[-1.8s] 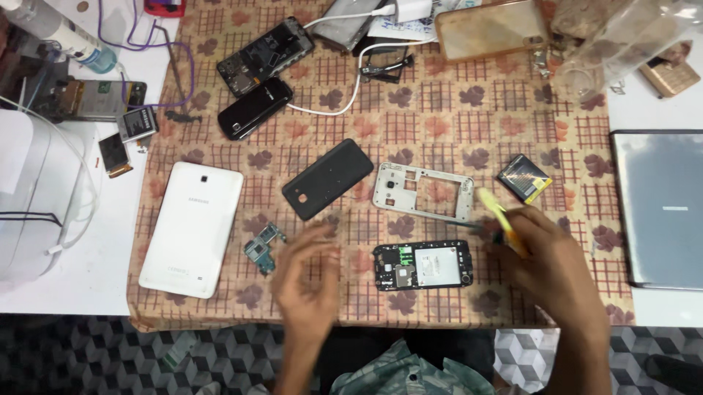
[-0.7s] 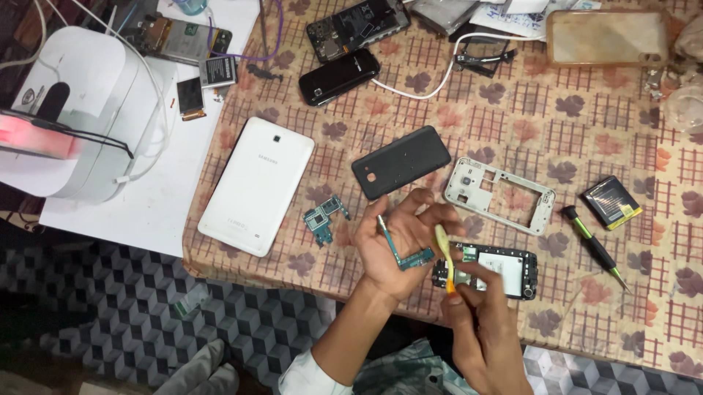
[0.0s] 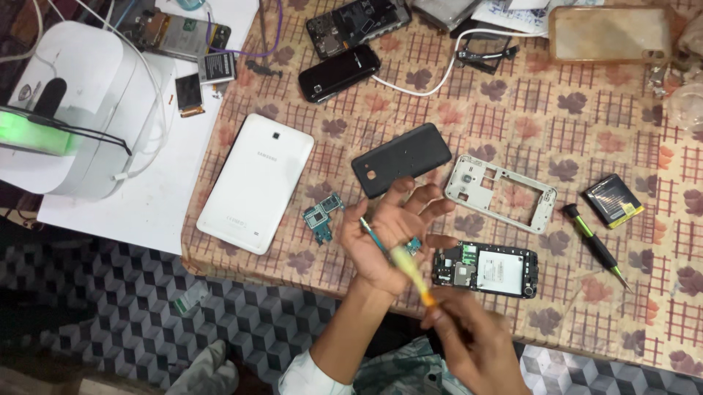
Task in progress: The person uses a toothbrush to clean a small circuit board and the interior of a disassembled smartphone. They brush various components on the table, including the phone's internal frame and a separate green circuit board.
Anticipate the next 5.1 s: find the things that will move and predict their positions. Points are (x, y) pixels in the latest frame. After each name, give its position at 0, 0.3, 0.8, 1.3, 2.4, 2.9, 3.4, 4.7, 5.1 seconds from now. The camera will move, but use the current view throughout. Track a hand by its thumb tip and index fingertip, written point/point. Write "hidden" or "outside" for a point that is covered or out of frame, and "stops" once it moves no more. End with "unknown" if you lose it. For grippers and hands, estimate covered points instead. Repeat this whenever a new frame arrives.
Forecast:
yellow and orange toothbrush: (425, 294) (418, 302) (425, 299) (440, 287) (422, 303) (437, 293) (445, 286) (430, 288) (427, 293)
thin L-shaped teal circuit board: (386, 252) (388, 255) (390, 256) (389, 262) (393, 259) (397, 266) (399, 270) (419, 290) (417, 290)
left hand: (362, 200)/(412, 189) (364, 207)/(426, 193) (358, 212)/(406, 185) (361, 217)/(408, 189) (378, 211)/(431, 180) (375, 215)/(431, 187) (375, 215)/(431, 189) (408, 213)/(478, 190) (393, 202)/(472, 182)
right hand: (432, 309)/(433, 288) (439, 317)/(434, 299) (448, 320)/(440, 312) (460, 314)/(449, 287) (454, 328)/(446, 327) (457, 327)/(446, 305) (460, 326)/(447, 299) (442, 316)/(439, 298) (439, 321)/(436, 297)

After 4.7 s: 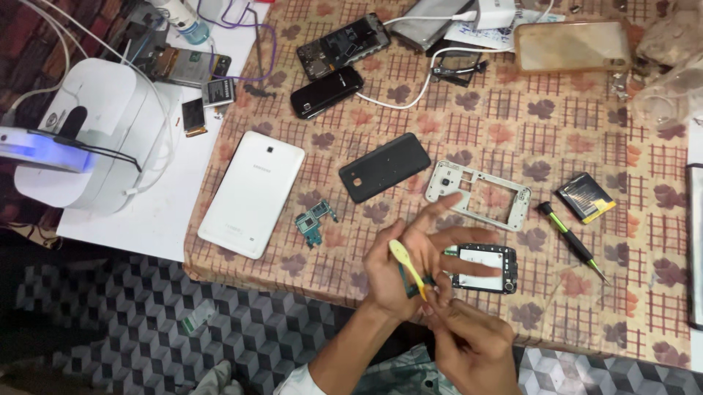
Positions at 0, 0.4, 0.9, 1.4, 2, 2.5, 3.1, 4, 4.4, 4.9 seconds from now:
yellow and orange toothbrush: (421, 287) (419, 293) (422, 283) (417, 314) (428, 299) (417, 309) (419, 291) (447, 306) (462, 273) (467, 234)
thin L-shaped teal circuit board: (408, 285) (405, 285) (412, 287) (391, 271) (382, 267) (376, 269) (404, 288) (383, 259) (429, 248) (420, 236)
left hand: (395, 214)/(460, 193) (382, 205)/(454, 186) (394, 206)/(459, 189) (370, 198)/(432, 174) (364, 202)/(411, 165) (358, 209)/(408, 167) (391, 215)/(447, 189) (355, 196)/(383, 183) (378, 200)/(405, 214) (366, 192)/(467, 199)
right hand: (433, 314)/(429, 296) (430, 320)/(426, 296) (431, 311)/(429, 288) (427, 333)/(425, 311) (436, 327)/(434, 303) (436, 328)/(431, 310) (429, 316)/(426, 290) (441, 323)/(455, 296) (445, 268)/(463, 258) (443, 242)/(465, 227)

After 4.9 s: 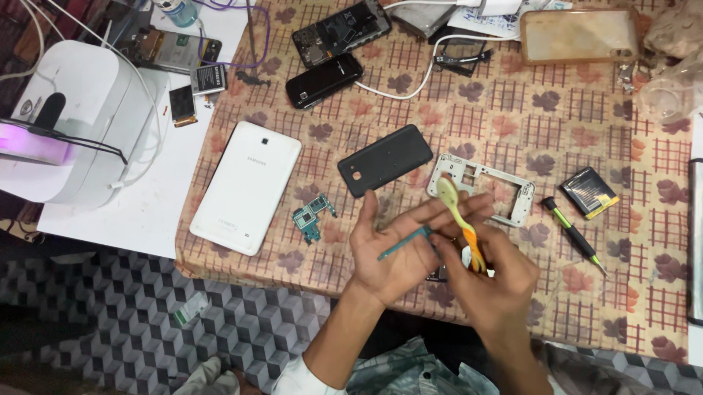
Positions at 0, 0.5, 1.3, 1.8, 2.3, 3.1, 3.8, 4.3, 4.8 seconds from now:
yellow and orange toothbrush: (468, 230) (423, 262) (423, 256) (408, 284) (412, 286) (439, 217) (455, 120) (440, 139) (452, 131)
thin L-shaped teal circuit board: (420, 233) (411, 218) (413, 210) (415, 222) (418, 223) (455, 148) (423, 93) (438, 85) (438, 89)
left hand: (364, 187)/(469, 194) (327, 188)/(443, 171) (321, 189)/(429, 168) (320, 192)/(438, 181) (324, 193)/(445, 182) (344, 106)/(482, 99) (344, 53)/(463, 36) (343, 51)/(467, 37) (353, 58)/(469, 35)
right hand: (444, 239)/(466, 223) (432, 278)/(422, 293) (431, 272)/(427, 278) (425, 290)/(420, 293) (430, 292)/(426, 300) (458, 219)/(455, 236) (457, 142)/(455, 158) (462, 142)/(458, 153) (465, 137)/(462, 153)

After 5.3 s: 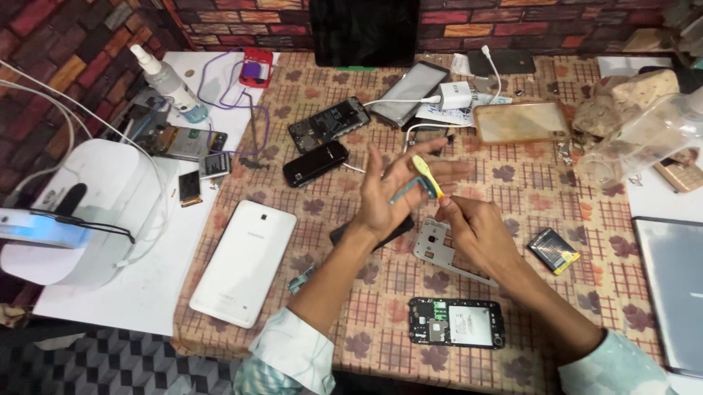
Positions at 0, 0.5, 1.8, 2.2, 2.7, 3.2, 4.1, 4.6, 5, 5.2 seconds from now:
yellow and orange toothbrush: (439, 194) (439, 195) (447, 181) (449, 182) (434, 197) (439, 195) (442, 191) (433, 195) (447, 184) (447, 182)
thin L-shaped teal circuit board: (418, 181) (394, 164) (406, 153) (423, 160) (424, 154) (427, 157) (430, 156) (432, 157) (425, 161) (427, 160)
left hand: (360, 144)/(442, 137) (337, 135)/(413, 120) (398, 148)/(430, 141) (421, 167)/(442, 140) (418, 164)/(437, 134) (423, 166)/(439, 142) (423, 171)/(437, 153) (424, 171)/(439, 145) stops
right hand: (446, 201)/(441, 222) (447, 202)/(443, 221) (457, 193)/(445, 201) (458, 195)/(444, 210) (453, 204)/(439, 218) (452, 205)/(439, 216) (455, 201)/(444, 216) (452, 204)/(438, 220) stops

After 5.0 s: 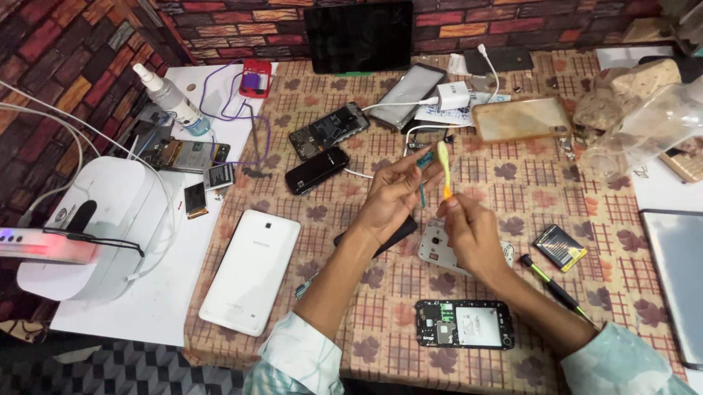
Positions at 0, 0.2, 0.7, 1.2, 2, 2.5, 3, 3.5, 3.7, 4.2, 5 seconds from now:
yellow and orange toothbrush: (447, 187) (447, 184) (424, 203) (431, 197) (424, 200) (422, 202) (422, 204) (425, 201) (441, 187) (431, 197) (427, 204)
thin L-shaped teal circuit board: (423, 165) (424, 164) (404, 146) (418, 148) (397, 140) (390, 144) (391, 150) (412, 161) (409, 171) (412, 167) (380, 159)
left hand: (423, 173)/(436, 150) (422, 173)/(435, 149) (401, 159)/(411, 128) (413, 161)/(421, 134) (397, 147)/(408, 122) (372, 135)/(404, 118) (335, 141)/(406, 126) (360, 147)/(421, 142) (368, 151)/(427, 143) (371, 151)/(427, 146) (350, 142)/(390, 131)
right hand: (452, 204)/(438, 222) (450, 203)/(438, 220) (433, 214)/(427, 233) (439, 211)/(431, 230) (435, 213)/(427, 231) (433, 215)/(428, 231) (432, 216)/(428, 232) (437, 214)/(432, 226) (446, 203)/(442, 217) (454, 206)/(445, 211) (442, 219)/(441, 223)

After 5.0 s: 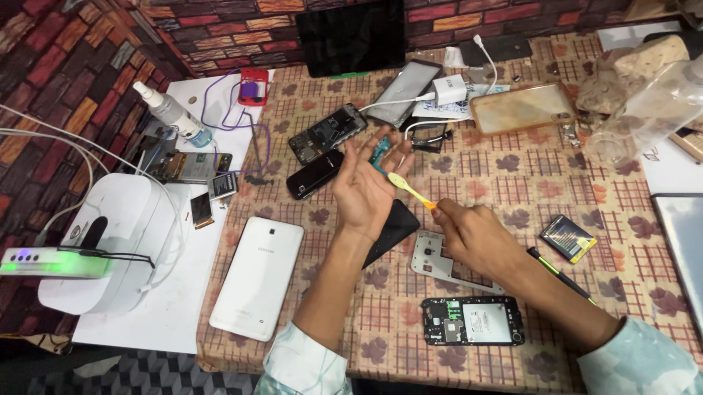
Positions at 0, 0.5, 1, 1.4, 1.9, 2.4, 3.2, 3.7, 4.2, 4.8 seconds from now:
yellow and orange toothbrush: (426, 202) (428, 201) (426, 201) (431, 198) (404, 234) (411, 221) (413, 217) (420, 208) (417, 211) (415, 223)
thin L-shaped teal circuit board: (376, 159) (365, 172) (389, 186) (383, 183) (392, 192) (389, 187) (380, 200) (384, 194) (382, 193) (362, 179)
left hand: (344, 144)/(385, 130) (359, 159)/(377, 137) (362, 148)/(410, 138) (353, 143)/(400, 134) (370, 150)/(409, 139) (345, 153)/(397, 136) (351, 157)/(397, 149) (348, 158)/(400, 151) (350, 160)/(402, 150) (332, 146)/(356, 131)
right hand: (442, 216)/(441, 220) (441, 212)/(440, 226) (439, 210)/(438, 227) (444, 215)/(439, 230) (424, 237)/(417, 252) (425, 233)/(419, 240) (426, 235)/(426, 248) (431, 230)/(429, 242) (421, 233)/(421, 250) (426, 231)/(431, 249)

